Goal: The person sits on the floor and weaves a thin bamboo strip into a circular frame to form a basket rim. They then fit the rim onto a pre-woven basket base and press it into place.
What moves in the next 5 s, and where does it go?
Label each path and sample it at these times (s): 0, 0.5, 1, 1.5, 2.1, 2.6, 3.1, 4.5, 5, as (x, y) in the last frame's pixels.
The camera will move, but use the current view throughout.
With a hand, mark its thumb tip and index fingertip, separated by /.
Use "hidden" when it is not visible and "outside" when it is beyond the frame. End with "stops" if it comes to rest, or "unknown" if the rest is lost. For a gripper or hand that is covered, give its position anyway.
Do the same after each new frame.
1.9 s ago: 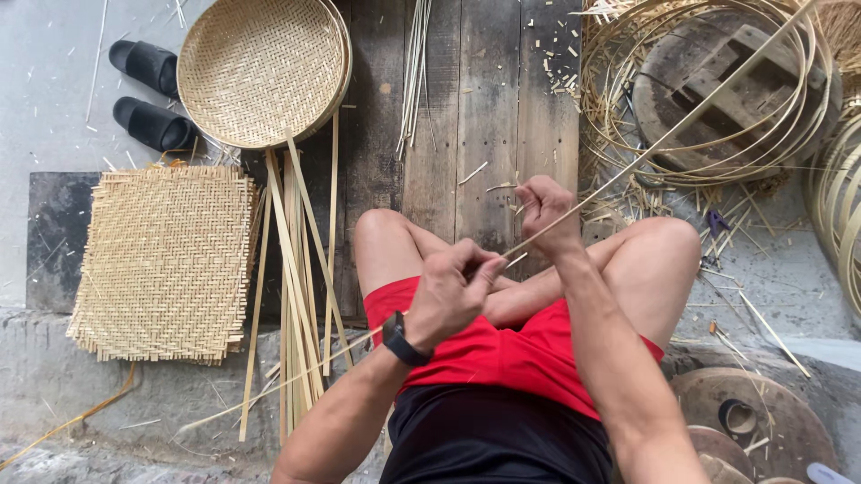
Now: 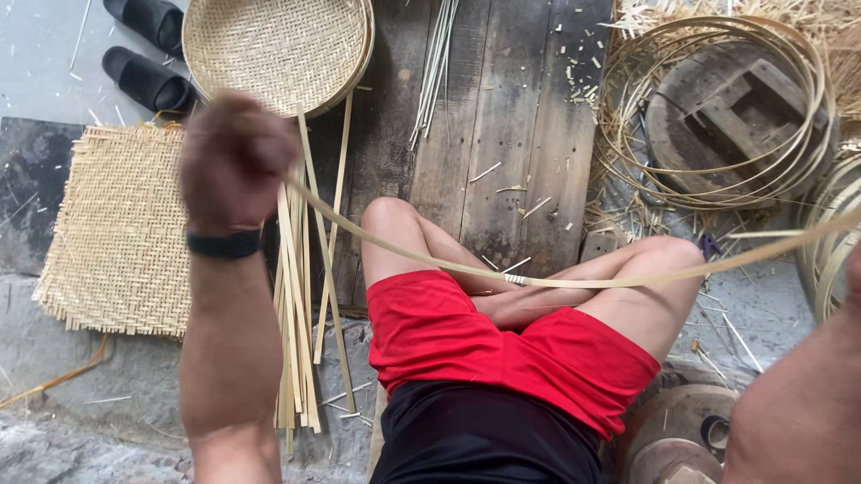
bamboo rim hoop strip: (525, 281) (535, 252) (541, 269) (542, 281) (568, 260) (492, 207) (482, 105) (585, 178) (532, 187)
thin bamboo binding strip: hidden (661, 256) (653, 282) (637, 304) (702, 272) (722, 231) (718, 245) (522, 258) (500, 193)
left hand: (216, 106)/(250, 121) (544, 205)/(529, 222) (538, 245)/(529, 258) (528, 270)/(507, 289) (456, 253)/(473, 265) (294, 185)/(300, 208) (357, 170)/(378, 177) (503, 242)/(516, 246) (510, 252)/(518, 246)

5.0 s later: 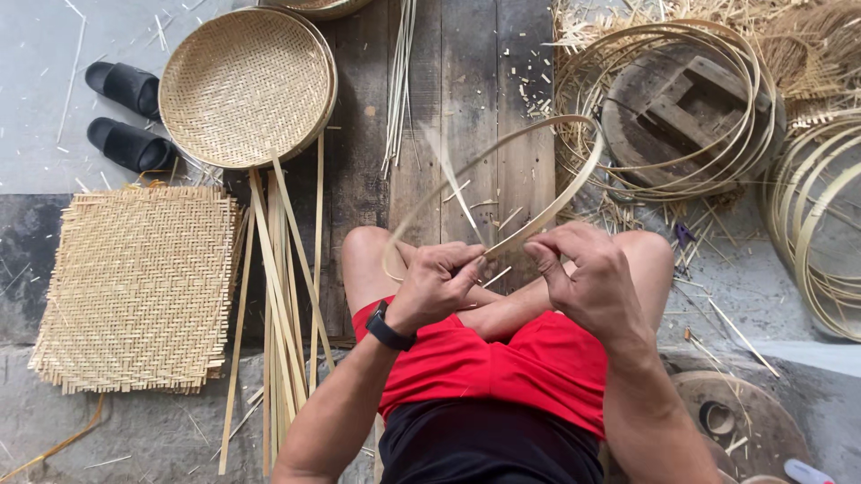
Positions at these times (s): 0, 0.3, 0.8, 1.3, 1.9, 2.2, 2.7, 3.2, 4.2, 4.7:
bamboo rim hoop strip: (494, 199) (501, 214) (557, 254) (464, 196) (591, 237) (488, 176) (517, 157) (450, 187) (453, 186) (472, 206)
thin bamboo binding strip: (464, 208) (493, 263) (501, 274) (470, 249) (489, 279) (431, 249) (455, 252) (415, 236) (438, 265) (385, 233)
left hand: (483, 263)/(490, 257) (491, 268)/(496, 263) (497, 295)/(500, 302) (460, 261)/(460, 264) (482, 300)/(494, 301) (431, 255)/(438, 243) (438, 256)/(449, 259) (436, 256)/(444, 244) (440, 253)/(454, 235) (378, 251)/(369, 236)
right hand: (518, 252)/(532, 237) (486, 234)/(492, 226) (530, 230)/(526, 245) (479, 264)/(480, 257) (464, 235)/(459, 242) (451, 261)/(449, 251) (471, 244)/(465, 250) (456, 259)/(458, 247) (453, 264)/(450, 247) (372, 240)/(361, 241)

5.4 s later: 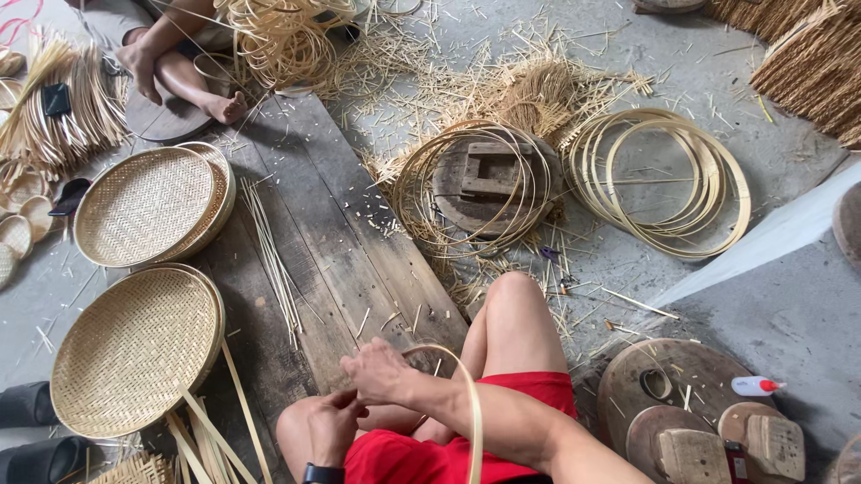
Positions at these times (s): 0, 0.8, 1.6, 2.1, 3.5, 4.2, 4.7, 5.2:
bamboo rim hoop strip: (437, 397) (247, 391) (285, 399) (242, 385) (460, 283) (398, 296) (417, 315) (414, 362)
thin bamboo binding strip: (361, 387) (361, 349) (382, 351) (390, 375) (368, 313) hidden hidden hidden
left hand: (361, 394)/(362, 389) (355, 351)/(358, 343) (370, 348)/(376, 358) (372, 362)/(394, 379) (334, 352)/(345, 357) (252, 358)/(272, 355) (271, 369)/(287, 369) (274, 391)/(287, 390)
right hand: (355, 399)/(360, 374) (372, 359)/(363, 357) (386, 365)/(394, 361) (382, 354)/(380, 360) (381, 240)/(384, 255) (516, 221)/(492, 242) (515, 233)/(508, 252) (331, 296)/(311, 271)

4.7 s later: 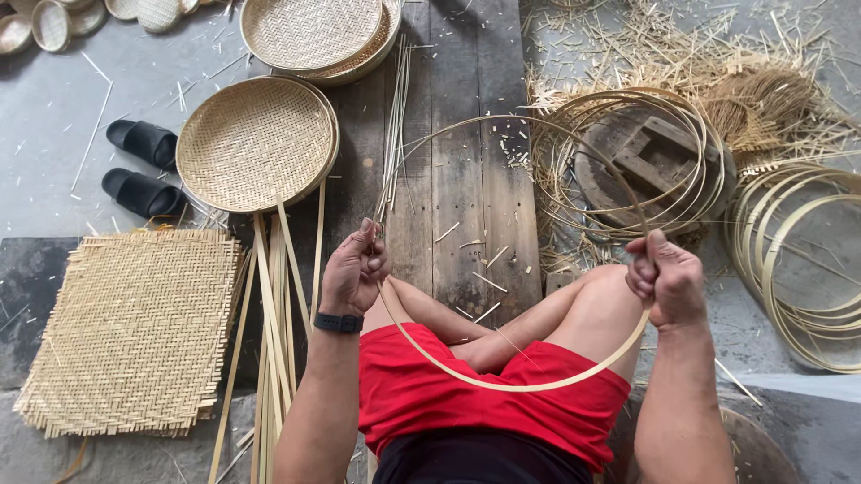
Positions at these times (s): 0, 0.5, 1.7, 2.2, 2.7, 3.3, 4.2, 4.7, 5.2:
bamboo rim hoop strip: (514, 253) (508, 293) (492, 206) (619, 103) (643, 205) (593, 188) (607, 182) (623, 176) (579, 153)
round woven bamboo basket: (256, 145) (256, 145) (256, 145) (256, 145) (256, 145) (256, 145) (257, 145) (279, 154) (432, 194)
bunch of thin pale bamboo strips: (396, 128) (396, 128) (396, 128) (396, 128) (366, 114) (366, 121) stops
bunch of flat bamboo slats: (274, 336) (274, 336) (274, 336) (274, 336) (274, 336) (278, 340) (249, 317) stops
left hand: (363, 224)/(375, 232) (371, 244)/(379, 249) (151, 200)/(199, 203) (443, 202)/(439, 174) (374, 214)/(361, 191) (324, 357)/(270, 346) (231, 213)/(228, 217) (244, 237)/(245, 225) (400, 264)/(388, 247)
right hand: (660, 232)/(635, 246) (476, 190)/(477, 155) (726, 140)/(726, 139) (693, 198)/(687, 202) (700, 249)/(698, 250) (655, 223)/(653, 219) (652, 246)/(655, 251) (669, 248)/(666, 253) (676, 194)/(677, 201)

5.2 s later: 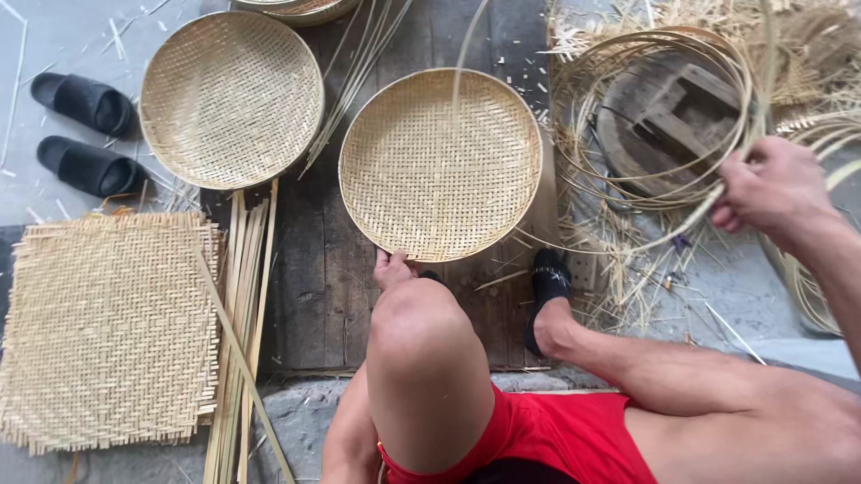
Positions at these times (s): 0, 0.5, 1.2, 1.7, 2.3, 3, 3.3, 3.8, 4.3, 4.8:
bamboo rim hoop strip: (612, 114) (432, 159) (423, 179) (423, 204) (420, 207) (452, 192) (455, 196) (452, 186) (447, 185) (451, 192)
purple clip: (679, 243) (679, 243) (680, 246) (639, 190) (572, 101) (497, 105) (485, 96) (481, 91) (430, 91) (409, 117)
left hand: (403, 241)/(389, 221) (326, 219)/(338, 213) (363, 121)/(368, 99) (407, 121)/(411, 120) (437, 121)/(433, 113) (412, 131)/(403, 133) (401, 137)/(393, 142) (395, 125)/(394, 115) (403, 110)/(405, 111) (403, 113)/(400, 107)
right hand: (726, 166)/(724, 173) (521, 233)/(523, 235) (665, 248)/(692, 236) (732, 217)/(739, 217) (585, 111)/(588, 109) (499, 119)/(501, 109) (489, 110)/(491, 102) (484, 103)/(490, 90) (439, 106)/(436, 92) (423, 126)/(422, 119)

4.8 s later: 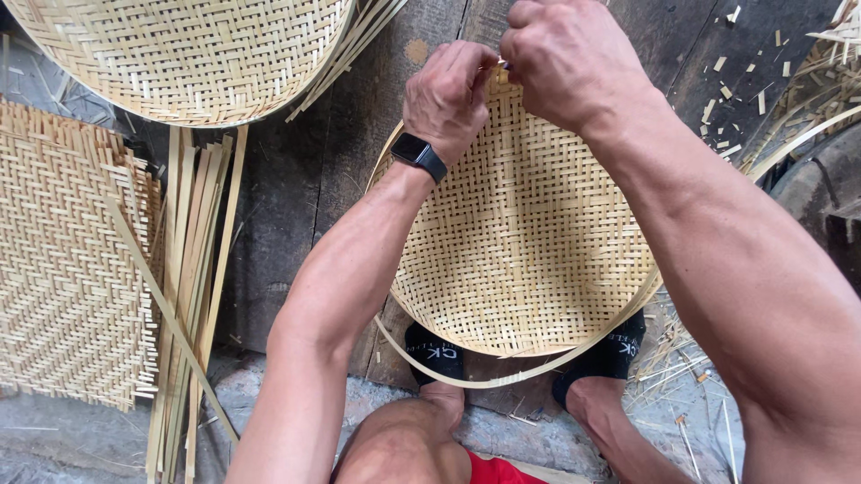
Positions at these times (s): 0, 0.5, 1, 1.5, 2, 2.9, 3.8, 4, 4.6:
bamboo rim hoop strip: (518, 222) (514, 214) (513, 185) (508, 190) (501, 199) (517, 203) (507, 215) (508, 207) (524, 180)
round woven bamboo basket: (525, 208) (530, 208) (519, 182) (512, 189) (507, 199) (517, 202) (509, 214) (509, 203) (523, 179)
left hand: (498, 53)/(499, 46) (494, 49)/outside (413, 316)/(416, 281) (436, 294)/(412, 281) (430, 295)/(406, 283) (416, 298)/(410, 274) (426, 294)/(414, 282) (427, 295)/(413, 279) (417, 307)/(401, 268)
right hand: (520, 77)/(524, 64) (506, 203)/(521, 159) (503, 325)/(502, 308) (524, 323)/(509, 308) (512, 310)/(516, 301) (556, 312)/(548, 304) (495, 312)/(509, 299) (497, 320)/(510, 308) (561, 156)/(579, 146)

